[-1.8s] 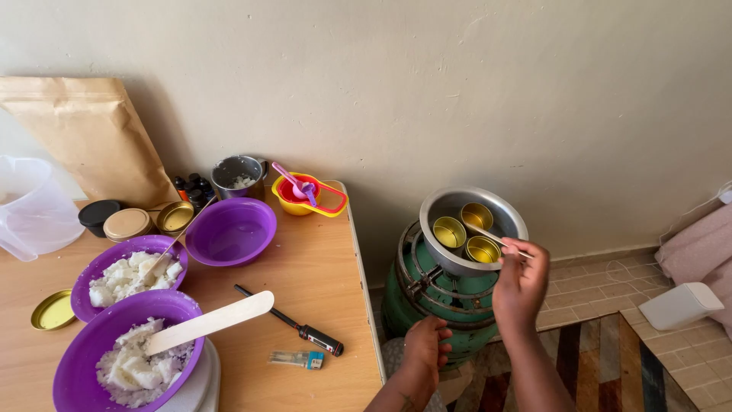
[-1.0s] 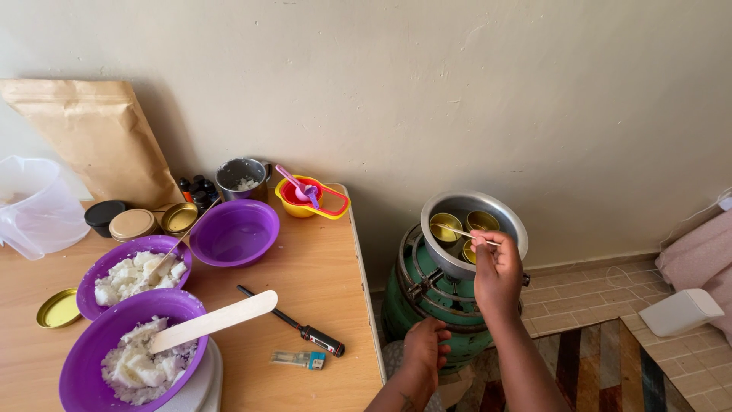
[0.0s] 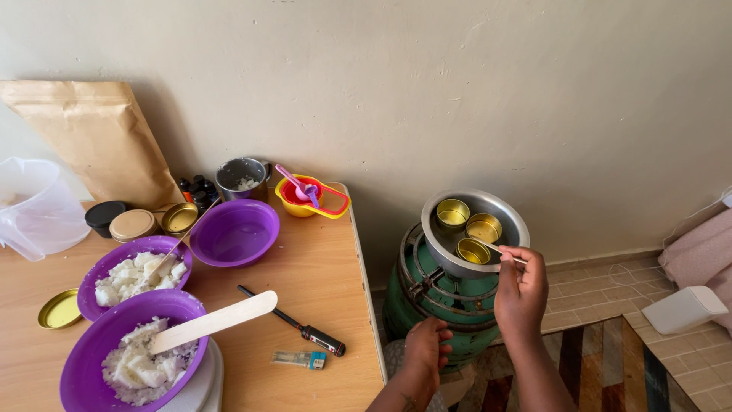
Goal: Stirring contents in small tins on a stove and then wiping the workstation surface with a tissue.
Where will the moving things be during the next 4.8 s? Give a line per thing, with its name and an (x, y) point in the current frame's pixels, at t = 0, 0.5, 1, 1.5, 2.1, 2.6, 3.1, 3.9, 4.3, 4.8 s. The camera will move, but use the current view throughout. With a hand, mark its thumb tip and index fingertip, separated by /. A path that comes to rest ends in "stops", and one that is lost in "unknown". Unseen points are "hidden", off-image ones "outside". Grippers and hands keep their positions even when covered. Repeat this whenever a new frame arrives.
wooden stirring stick: (499, 251) (513, 254) (497, 267) (502, 270) (508, 267) (528, 267) (511, 259) (511, 248) (508, 243) (501, 240)
gold tin with yellow wax: (474, 252) (474, 252) (472, 250) (479, 249) (485, 255) (479, 237) (475, 229) stops
left hand: (438, 322)/(442, 325) (438, 321)/(444, 325) (438, 321)/(442, 324) (412, 275)/(416, 278) (408, 257)/(403, 254) (432, 251)/(418, 230) (417, 244)/(419, 228) stops
right hand: (508, 256)/(504, 253) (532, 270)/(537, 264) (510, 277)/(514, 271) (514, 286)/(513, 278) (525, 285)/(526, 269) (562, 282)/(558, 270) (537, 272)/(535, 259) (523, 253)/(519, 247) (522, 250)/(517, 242) (514, 249)/(509, 241)

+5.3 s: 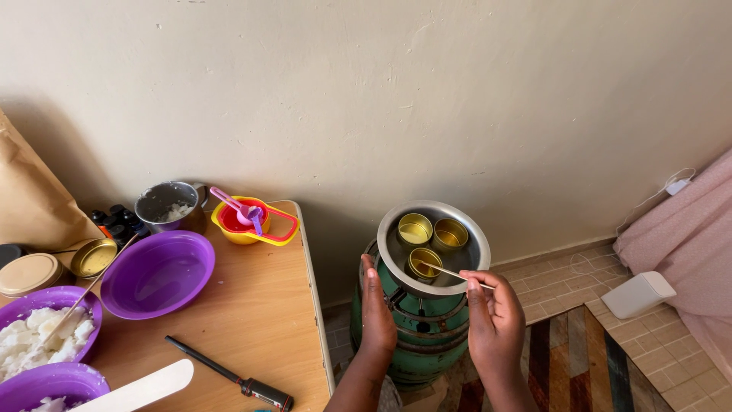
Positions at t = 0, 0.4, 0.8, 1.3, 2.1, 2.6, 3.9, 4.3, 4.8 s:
right hand: (472, 284)/(466, 274) (483, 291)/(477, 280) (474, 295)/(467, 284) (466, 295)/(458, 284) (465, 296)/(456, 286) (464, 295)/(455, 284) (461, 298)/(453, 286) (465, 298)/(458, 286) (464, 301)/(473, 287)

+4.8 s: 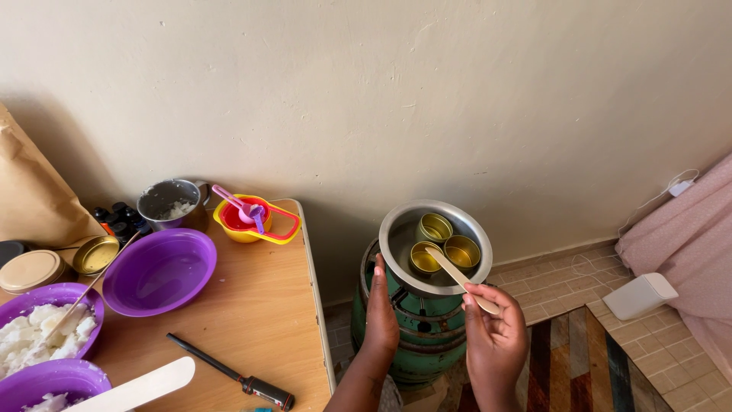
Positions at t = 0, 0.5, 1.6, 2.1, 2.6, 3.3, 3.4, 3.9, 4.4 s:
wooden stirring stick: (461, 279) (452, 282) (457, 287) (446, 292) (445, 291) (457, 290) (454, 293) (483, 278) (459, 287)
wider gold tin with amber wax: (462, 252) (462, 252) (462, 252) (462, 252) (462, 252) (462, 252) (462, 252) (456, 257) (441, 261)
gold tin with yellow wax: (426, 257) (421, 266) (419, 257) (421, 260) (419, 259) (426, 269) (426, 270) (409, 234) (409, 234)
right hand: (466, 301)/(476, 287) (473, 298)/(468, 284) (476, 304)/(469, 289) (462, 310)/(453, 295) (462, 310)/(452, 294) (475, 308)/(469, 297) (471, 308)/(462, 296) (498, 302)/(497, 287) (475, 306)/(466, 294)

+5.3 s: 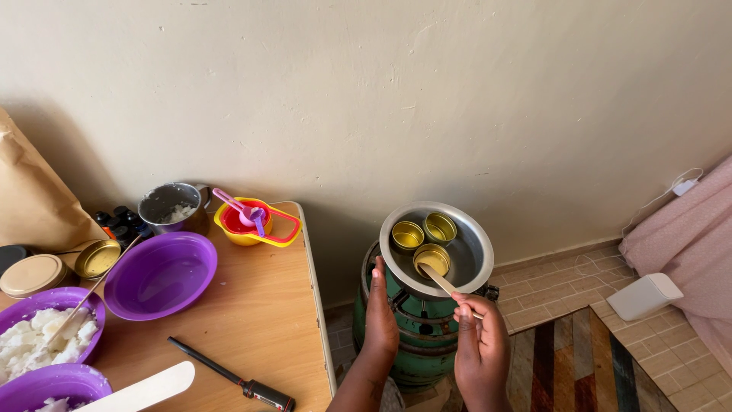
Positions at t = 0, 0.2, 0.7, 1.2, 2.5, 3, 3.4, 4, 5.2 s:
wooden stirring stick: (450, 290) (450, 290) (452, 290) (478, 253) (470, 275) (470, 276) (468, 278) (461, 286) (463, 278)
gold tin with pale wax: (439, 229) (439, 229) (439, 229) (439, 230) (449, 255) (448, 256) (447, 259) (441, 262) (437, 258)
wider gold tin with amber wax: (431, 261) (430, 262) (431, 262) (409, 235) stops
right hand: (466, 312)/(457, 297) (466, 312)/(457, 298) (469, 311)/(460, 298) (493, 279)/(489, 264) (481, 285)/(472, 275) (481, 286)/(471, 275) (482, 295)/(476, 282) (476, 302)/(470, 290) (482, 303)/(476, 289)

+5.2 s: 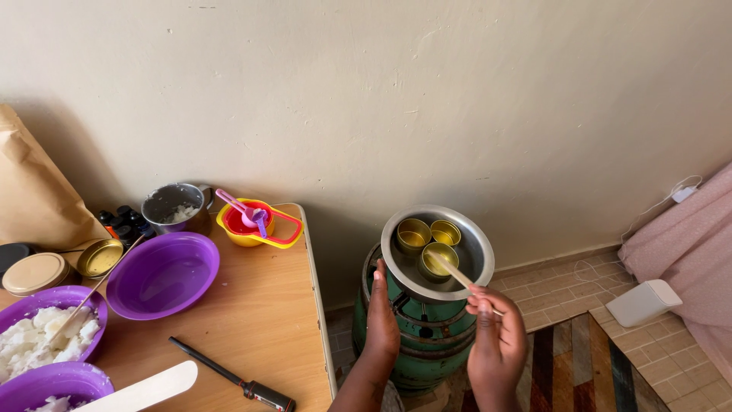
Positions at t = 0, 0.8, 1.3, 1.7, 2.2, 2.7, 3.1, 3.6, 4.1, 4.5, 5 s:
wooden stirring stick: (464, 282) (468, 288) (471, 274) (468, 286) (473, 284) (452, 250) (471, 263) (492, 298) (449, 284) (485, 281) (475, 294)
gold tin with pale wax: (439, 261) (416, 269) stops
wider gold tin with amber wax: (413, 236) (413, 236) (413, 236) (413, 236) (413, 236) (419, 232) (449, 240) (458, 252) (458, 252) (456, 249) (454, 270)
gold tin with yellow wax: (445, 233) (445, 233) (454, 244) (451, 256) (452, 259) (450, 270) (450, 270) (434, 280) (422, 270) (397, 258) (397, 258)
right hand: (483, 307)/(477, 293) (494, 315)/(488, 301) (482, 295)/(476, 284) (480, 305)/(474, 292) (489, 307)/(483, 292) (472, 266)/(464, 258) (483, 276)/(479, 266) (521, 318)/(515, 313) (462, 303)/(454, 289) (502, 308)/(499, 294) (491, 309)/(484, 300)

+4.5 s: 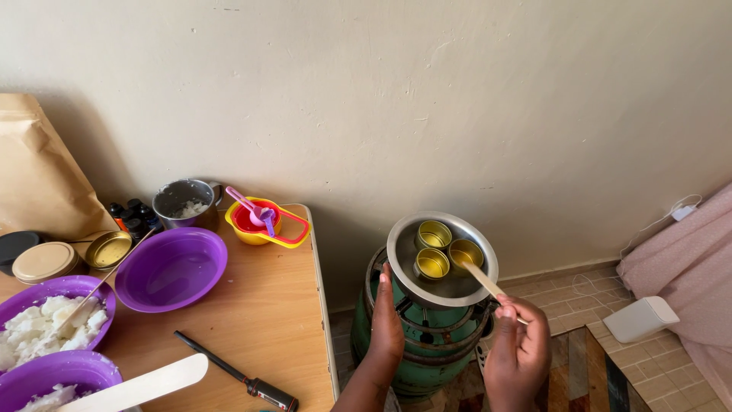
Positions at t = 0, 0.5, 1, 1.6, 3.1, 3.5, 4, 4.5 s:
wooden stirring stick: (492, 287) (481, 300) (480, 308) (462, 308) (459, 297) (456, 295) (478, 275) (475, 288)
gold tin with pale wax: (433, 236) (433, 236) (433, 236) (433, 236) (433, 236) (433, 236) (463, 245) (465, 257)
wider gold tin with amber wax: (464, 255) (461, 275) (456, 280) (441, 278) (438, 270) (439, 269) (435, 277) (435, 277)
right hand: (508, 314)/(505, 301) (497, 315)/(490, 306) (504, 327)/(496, 320) (480, 327)/(469, 316) (473, 312)/(463, 303) (471, 314)/(462, 302) (489, 306)/(485, 292) (486, 310)/(483, 296)

